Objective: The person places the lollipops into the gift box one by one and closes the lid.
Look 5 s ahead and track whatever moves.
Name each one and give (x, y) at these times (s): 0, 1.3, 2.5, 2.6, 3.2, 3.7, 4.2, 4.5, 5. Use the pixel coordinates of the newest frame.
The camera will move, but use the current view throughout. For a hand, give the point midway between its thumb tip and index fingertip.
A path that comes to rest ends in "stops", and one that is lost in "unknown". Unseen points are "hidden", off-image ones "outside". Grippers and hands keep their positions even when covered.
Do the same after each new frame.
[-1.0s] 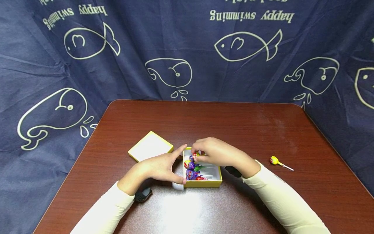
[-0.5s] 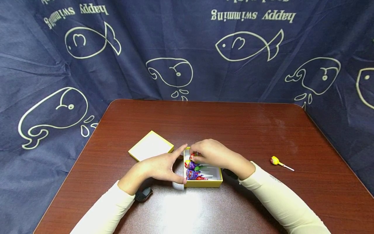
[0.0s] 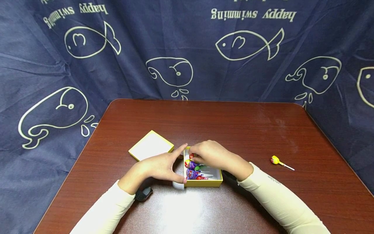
yellow-wrapped lollipop: (275, 160) (275, 160) (275, 160) (275, 159) (274, 159) (264, 155) (250, 156) (243, 156) (228, 156)
right hand: (196, 160) (217, 151) (274, 158) (275, 158) (275, 160) (264, 157) (252, 158) (245, 158) (230, 158)

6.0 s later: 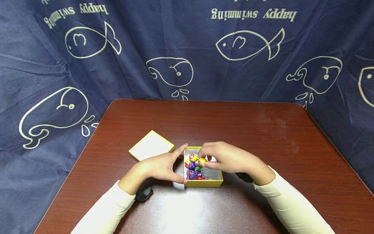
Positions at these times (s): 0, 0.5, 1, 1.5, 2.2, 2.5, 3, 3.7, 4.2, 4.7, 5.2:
yellow-wrapped lollipop: (202, 162) (196, 166) (196, 167) (198, 168) stops
yellow gift box lid with white interior: (151, 149) (151, 149) (151, 149) (151, 149) (151, 149) (151, 149) (151, 149) (152, 151) (152, 150) (154, 139) (176, 128)
left hand: (190, 162) (190, 162) (190, 162) (190, 162) (190, 162) (190, 161) (175, 147) (146, 135) (146, 138) (143, 127) (161, 120)
right hand: (205, 165) (199, 170) (199, 170) (201, 169) (202, 167) (200, 160) (182, 151) (164, 160) (162, 160) (172, 147) (197, 131)

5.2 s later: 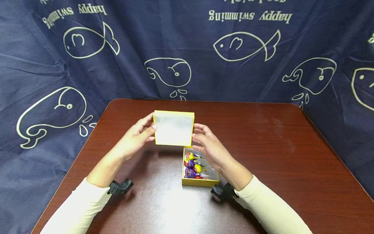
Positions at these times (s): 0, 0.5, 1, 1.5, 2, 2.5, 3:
yellow gift box lid with white interior: (174, 128) (189, 132) (197, 141) (202, 152) (201, 158) (202, 160) (201, 161)
left hand: (159, 120) (173, 126) (182, 144) (187, 164) (187, 171) (187, 174) (187, 175)
right hand: (195, 130) (211, 134) (217, 147) (222, 164) (221, 172) (221, 176) (221, 177)

